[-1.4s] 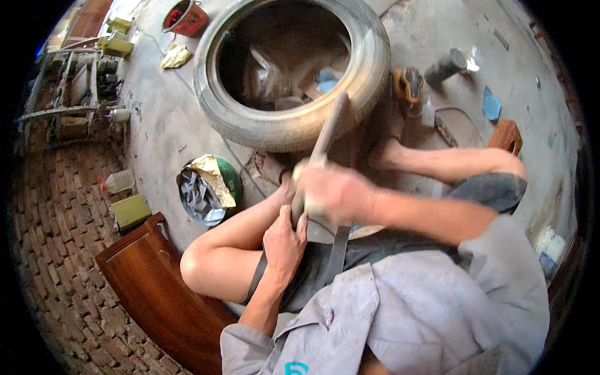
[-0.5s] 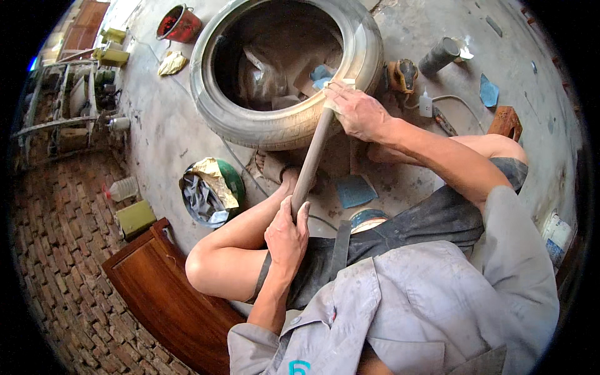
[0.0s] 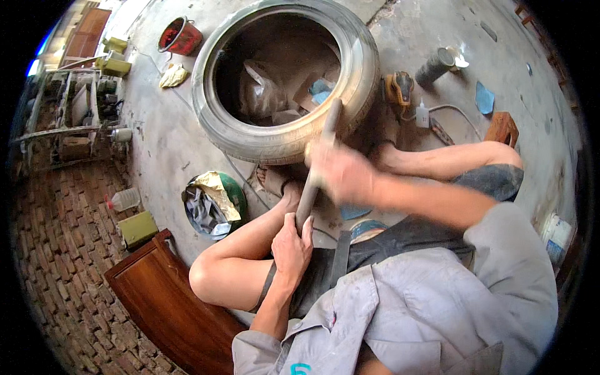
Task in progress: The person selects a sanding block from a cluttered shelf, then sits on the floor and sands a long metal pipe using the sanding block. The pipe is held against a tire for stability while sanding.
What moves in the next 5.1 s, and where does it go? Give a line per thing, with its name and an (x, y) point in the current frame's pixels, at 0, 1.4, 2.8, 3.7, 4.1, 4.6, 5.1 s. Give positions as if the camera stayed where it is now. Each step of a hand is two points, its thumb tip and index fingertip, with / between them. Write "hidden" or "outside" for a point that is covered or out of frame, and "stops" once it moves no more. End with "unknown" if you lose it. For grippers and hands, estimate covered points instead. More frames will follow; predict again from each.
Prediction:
long grey-brown pipe: (316, 169) (315, 170) (312, 166) (290, 157) (335, 145) (325, 155) (324, 160)
pale yellow sandpaper piece: (317, 159) hidden (298, 210) (333, 169) (348, 151) (317, 200) (335, 138)
left hand: (310, 221)/(298, 221) (303, 216)/(290, 204) (298, 217)/(284, 205) (274, 187)/(256, 163) (333, 192)/(324, 193) (323, 204)/(313, 210) (324, 213)/(318, 221)
right hand: (326, 175)/(317, 162) (333, 153)/(326, 142) (312, 199)/(298, 185) (328, 171)/(324, 161) (334, 158)/(330, 164) (330, 189)/(310, 177) (340, 146)/(324, 128)

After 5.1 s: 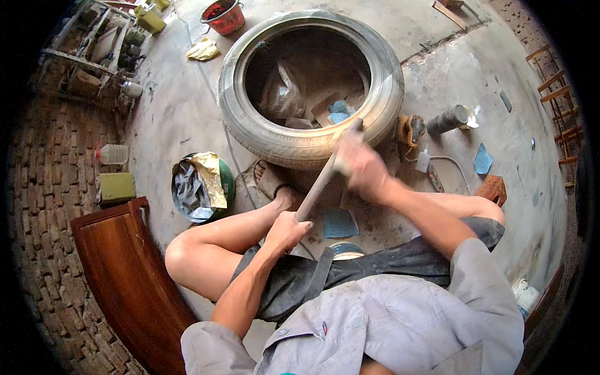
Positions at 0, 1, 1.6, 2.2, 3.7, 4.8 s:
pale yellow sandpaper piece: (343, 157) (321, 190) (358, 125) (352, 138) (340, 174) (324, 207)
left hand: (311, 224)/(303, 230) (317, 218)/(294, 219) (318, 212)/(300, 214) (318, 212)/(301, 214) (321, 215)/(306, 216) (321, 215)/(304, 220)
right hand: (345, 166)/(336, 145) (336, 185)/(325, 167) (356, 152)/(347, 135) (356, 153)/(346, 135) (350, 177)/(335, 159) (338, 199)/(323, 183)

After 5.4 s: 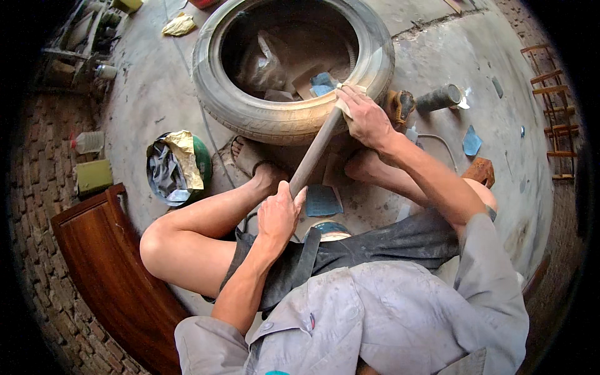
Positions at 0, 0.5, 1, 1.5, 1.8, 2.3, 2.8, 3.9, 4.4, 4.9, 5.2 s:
long grey-brown pipe: (315, 152) (305, 161) (311, 159) (297, 179) (320, 197) (311, 182) (332, 173) (294, 193) (292, 193) (299, 189) (302, 188)
pale yellow sandpaper piece: (347, 100) (314, 149) (333, 123) (341, 177) (346, 145) (322, 160) hidden (321, 134) (316, 145) (334, 110) (335, 116)
left hand: (302, 192)/(283, 196) (297, 194)/(279, 196) (292, 197)/(287, 190) (303, 177)/(296, 179) (319, 224)/(301, 228) (294, 195)/(281, 197) (319, 226)/(301, 237) (294, 170)/(305, 196) (292, 170)/(302, 201) (298, 170)/(305, 203) (301, 172)/(304, 205)
right hand: (338, 126)/(330, 111) (320, 159)/(310, 144) (347, 126)/(328, 105) (344, 172)/(353, 191) (360, 174)/(375, 158) (326, 173)/(341, 178) (377, 118)/(376, 110) (321, 167)/(308, 141) (312, 168)/(308, 142) (321, 137)/(321, 115) (323, 144)/(320, 122)

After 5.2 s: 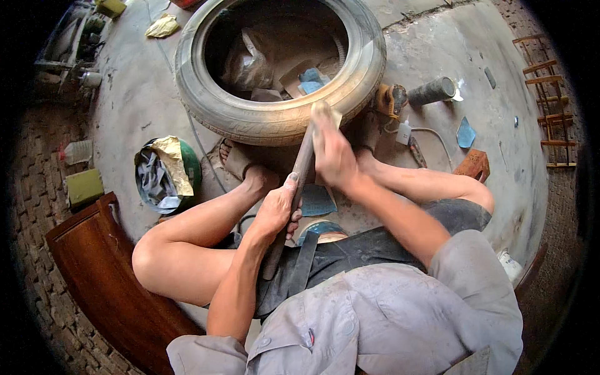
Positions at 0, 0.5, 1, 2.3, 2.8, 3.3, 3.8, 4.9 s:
pale yellow sandpaper piece: (328, 114) (320, 134) (324, 123) (345, 105) (313, 144) (316, 116) (298, 166) (300, 143)
left hand: (293, 174)/(298, 208) (295, 179)/(300, 205) (296, 178)/(301, 202) (297, 175)/(297, 204) (304, 196)/(298, 203) (301, 196)/(293, 201) (298, 192)/(286, 193) (305, 192)/(297, 200)
right hand: (315, 144)/(311, 120) (316, 165)/(310, 139) (321, 153)/(312, 131) (339, 118)/(329, 91) (315, 160)/(306, 131) (306, 151)/(304, 125) (305, 171)/(300, 155) (308, 162)/(300, 144)

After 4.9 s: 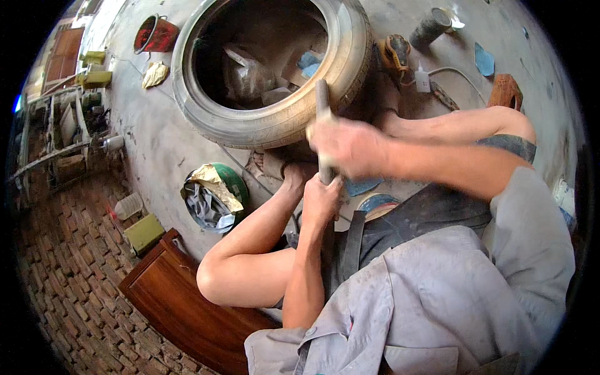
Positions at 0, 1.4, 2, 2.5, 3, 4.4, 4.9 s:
long grey-brown pipe: (326, 173) (327, 177) (329, 172) (325, 172) (351, 209) (362, 235) (363, 233)
pale yellow sandpaper piece: (320, 129) (333, 152) (328, 82) (326, 70) (408, 155) (403, 198) (403, 197)
left hand: (342, 174)/(337, 184) (342, 180)/(341, 190) (340, 180)/(340, 185) (342, 177)/(338, 185) (355, 223)/(348, 239) (370, 175)/(379, 199) (367, 176)/(379, 204)
right hand: (334, 145)/(320, 130) (327, 168)/(319, 139) (329, 124)/(316, 102) (328, 68)/(316, 56) (378, 115)/(380, 143) (374, 163)/(373, 181) (374, 162)/(372, 180)

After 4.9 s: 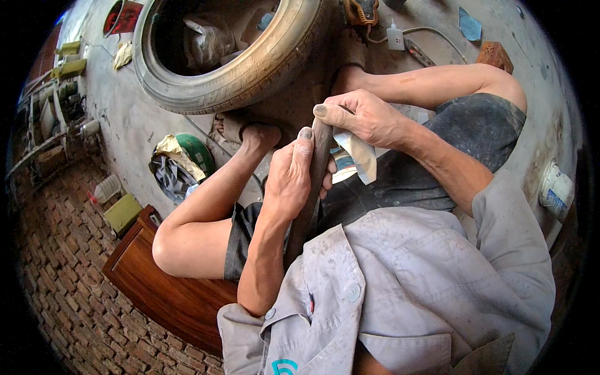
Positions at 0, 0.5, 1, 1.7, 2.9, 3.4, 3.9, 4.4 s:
long grey-brown pipe: (309, 195) (309, 195) (302, 193) (289, 150) (229, 115) (291, 79) (318, 80) (323, 80)
pale yellow sandpaper piece: (358, 154) (358, 154) (351, 151) hidden (396, 89) (406, 96) stops
whitish container of sanding supplies: hidden hidden hidden hidden (463, 112) (464, 110) (479, 124) (479, 124)
left hand: (309, 128)/(330, 162) (317, 135)/(333, 158) (308, 154)/(325, 169) (278, 167)/(292, 169) (228, 70)/(245, 80) (291, 78)/(300, 90) (320, 80)/(323, 89) (339, 55)/(340, 72)

